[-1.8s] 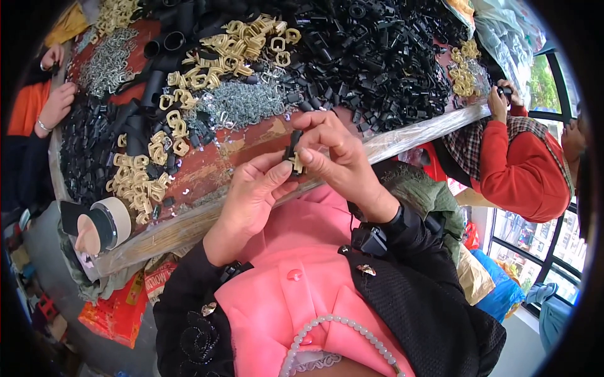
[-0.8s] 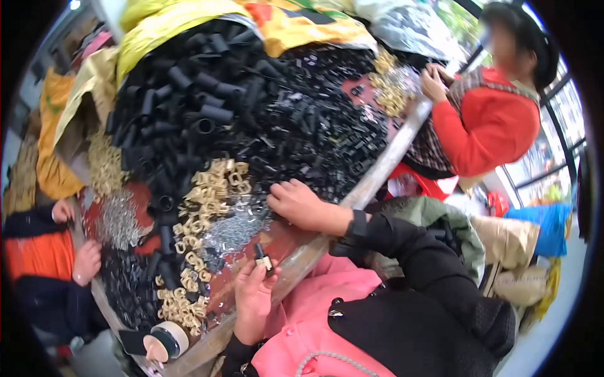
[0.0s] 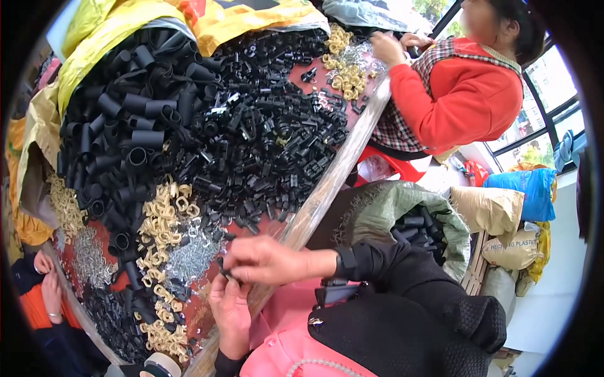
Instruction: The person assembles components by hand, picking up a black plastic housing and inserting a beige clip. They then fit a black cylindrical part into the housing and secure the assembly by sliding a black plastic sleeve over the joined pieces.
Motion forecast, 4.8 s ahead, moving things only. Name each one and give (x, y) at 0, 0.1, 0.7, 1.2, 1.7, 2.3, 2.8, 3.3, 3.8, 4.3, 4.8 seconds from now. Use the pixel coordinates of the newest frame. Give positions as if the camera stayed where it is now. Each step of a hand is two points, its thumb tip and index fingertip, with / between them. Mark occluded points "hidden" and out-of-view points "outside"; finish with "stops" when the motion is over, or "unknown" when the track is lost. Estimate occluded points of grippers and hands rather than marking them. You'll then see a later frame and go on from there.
black plastic housing with stem: (226, 270) (229, 273) (244, 268) (231, 284) (229, 284) (230, 283) (241, 293) (240, 264) (243, 282) (243, 284) (236, 287)
beige plastic clip: hidden hidden hidden (231, 289) (230, 288) (229, 288) (239, 294) (240, 288) (242, 281) (242, 282) (237, 286)
black plastic sleeve with strap: hidden hidden hidden hidden (183, 109) (207, 131) (260, 281) (256, 250) (263, 267) (261, 276) (259, 280)
left hand: (229, 280)/(226, 270) (231, 281)/(229, 272) (236, 279)/(244, 267) (226, 294)/(234, 280) (225, 291)/(229, 277) (225, 295)/(225, 280) (238, 294)/(238, 280) (234, 262)/(237, 255) (238, 284)/(236, 273) (240, 283)/(240, 274) (244, 292)/(229, 268)
right hand: (238, 272)/(229, 264) (240, 282)/(231, 274) (253, 284)/(244, 268) (225, 217)/(216, 208) (180, 120)/(182, 107) (203, 146)/(197, 123) (276, 289)/(251, 274) (259, 263)/(246, 245) (268, 282)/(254, 261) (264, 289)/(249, 268) (259, 296)/(249, 270)

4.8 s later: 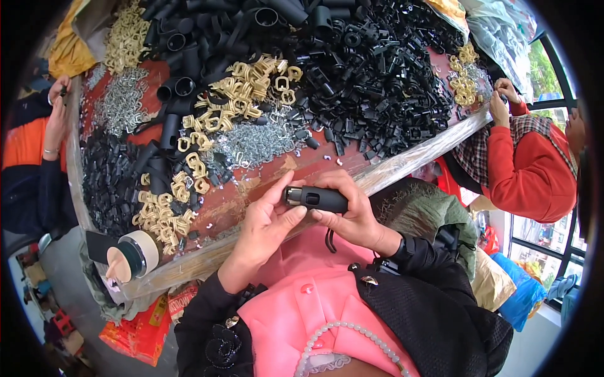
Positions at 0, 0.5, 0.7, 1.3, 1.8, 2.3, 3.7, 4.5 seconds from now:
beige plastic clip: (294, 195) (285, 196) (281, 196) (290, 195) (292, 189) hidden hidden hidden
black plastic sleeve with strap: (324, 200) (321, 208) (335, 200) (321, 199) (320, 193) (320, 216) hidden hidden
left hand: (301, 204)/(293, 173) (294, 199)/(296, 181) (277, 198)/(281, 186) (288, 198)/(291, 182) (302, 199)/(296, 172) (310, 218)/(290, 167) (316, 86)/(320, 75) (278, 190)/(278, 177)
right hand: (313, 217)/(319, 185) (313, 221)/(319, 191) (334, 212)/(336, 184) (314, 216)/(316, 183) (310, 209)/(313, 178) (334, 255)/(290, 184) (372, 179)/(370, 159) (309, 148)/(305, 140)

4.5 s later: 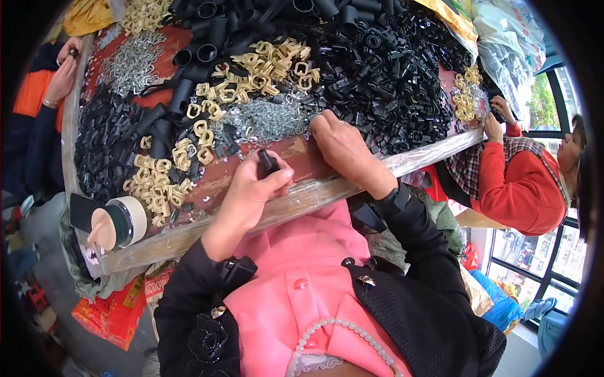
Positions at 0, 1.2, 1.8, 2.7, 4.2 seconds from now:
black plastic housing with stem: (268, 165) (270, 161) (247, 159) (261, 169) (243, 154)
left hand: (286, 168)/(287, 157) (288, 160)/(285, 160) (262, 158)/(260, 158) (282, 164)/(278, 163) (269, 151)/(268, 146)
right hand: (318, 135)/(315, 126) (300, 158)/(296, 148) (283, 148)/(282, 144) (285, 158)/(287, 170) (288, 158)/(283, 147)

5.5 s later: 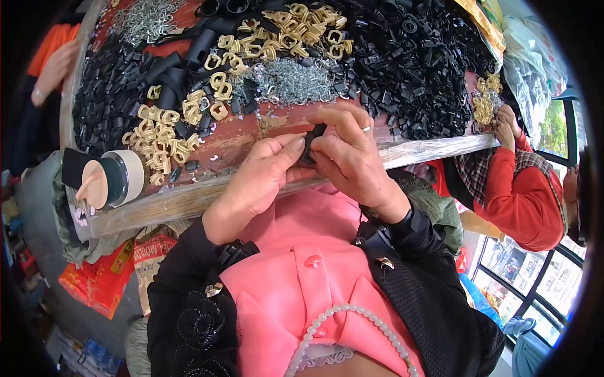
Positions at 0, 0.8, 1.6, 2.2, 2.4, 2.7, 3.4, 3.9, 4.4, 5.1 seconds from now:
black plastic housing with stem: (312, 143) (305, 123) (301, 111) (305, 124) (309, 129) (313, 127) (300, 134) (300, 127) (300, 132) (316, 138)
small metal spring: hidden hidden (316, 109) (327, 124) (317, 134) (315, 136) (302, 138) (303, 131) hidden hidden
beige plastic clip: hidden hidden hidden hidden hidden hidden hidden (350, 73) (323, 133) (335, 138)
left hand: (301, 138)/(321, 136) (295, 126)/(306, 125) (287, 117)/(301, 108) (289, 129)/(306, 121) (296, 135)/(310, 125) (300, 133)/(312, 126) (294, 146)/(302, 134) (294, 138)/(302, 128) (289, 143)/(304, 128) (307, 146)/(315, 135)
right hand: (321, 155)/(320, 147) (336, 85)/(340, 79) (321, 111)/(318, 120) (327, 127)/(330, 127) (323, 135)/(329, 131) (324, 136)/(329, 130) (338, 85)/(340, 70) (353, 79)/(355, 77) (330, 131)/(325, 141) (345, 132)/(339, 141)

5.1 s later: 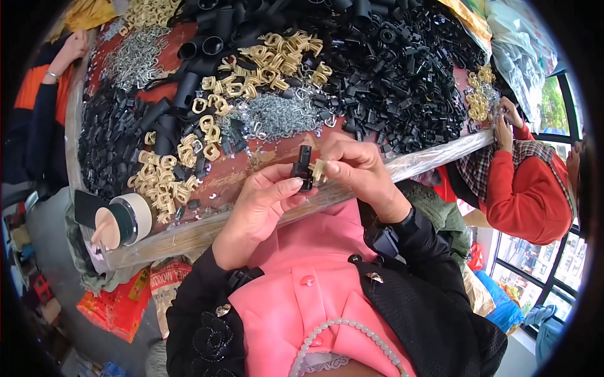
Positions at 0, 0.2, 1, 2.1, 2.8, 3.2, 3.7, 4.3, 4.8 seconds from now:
black plastic housing with stem: (303, 171) (304, 176) (299, 171) (284, 176) (311, 159) (316, 160) (316, 164) (296, 170) (278, 176)
beige plastic clip: (319, 171) (308, 184) (298, 175) (283, 179) (311, 164) hidden hidden hidden (273, 181)
left hand: (294, 180)/(302, 167) (294, 186)/(303, 174) (286, 179)/(295, 173) (280, 182)/(289, 172) (303, 169)/(309, 160) (301, 167)/(315, 160) (303, 163)/(318, 163) (284, 172)/(298, 169) (261, 178)/(274, 177)
right hand: (327, 163)/(324, 171) (318, 185)/(317, 184) (310, 170)/(316, 159) (348, 123)/(346, 117) (320, 173)/(320, 158) (314, 178)/(317, 159) (311, 176)/(311, 156) (297, 182)/(305, 166) (307, 107)/(322, 97)

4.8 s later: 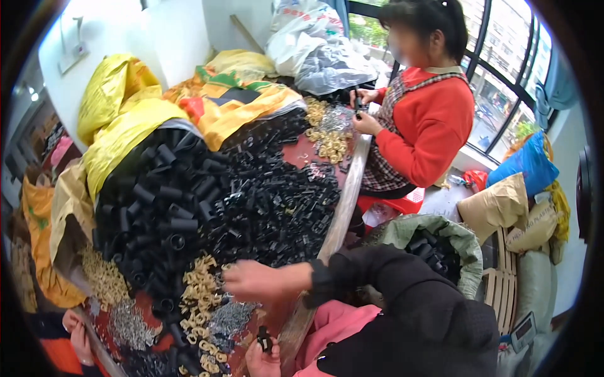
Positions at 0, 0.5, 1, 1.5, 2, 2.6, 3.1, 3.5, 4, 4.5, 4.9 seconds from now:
black plastic sleeve with strap: (184, 226) (181, 226) (236, 245) (273, 332) (275, 337) (277, 343) (275, 335) (275, 339) hidden hidden hidden
left hand: (256, 349)/(263, 342) (254, 340)/(259, 333) (257, 345)/(257, 333) (269, 345)/(267, 334) (275, 342)/(273, 333) (270, 339)/(270, 330) (277, 337)/(268, 322) (281, 335)/(273, 320) (279, 327)/(272, 313) (262, 334)/(259, 322) (260, 334)/(261, 321)
right hand: (239, 297)/(239, 286) (194, 233)/(192, 219) (242, 228)/(234, 233) (260, 316)/(267, 325) (261, 313)/(267, 324) (281, 335)/(258, 332) (279, 318)/(256, 324) (285, 315)/(269, 322) (400, 260)/(399, 251) (253, 229)/(242, 224) (272, 310)/(260, 307)

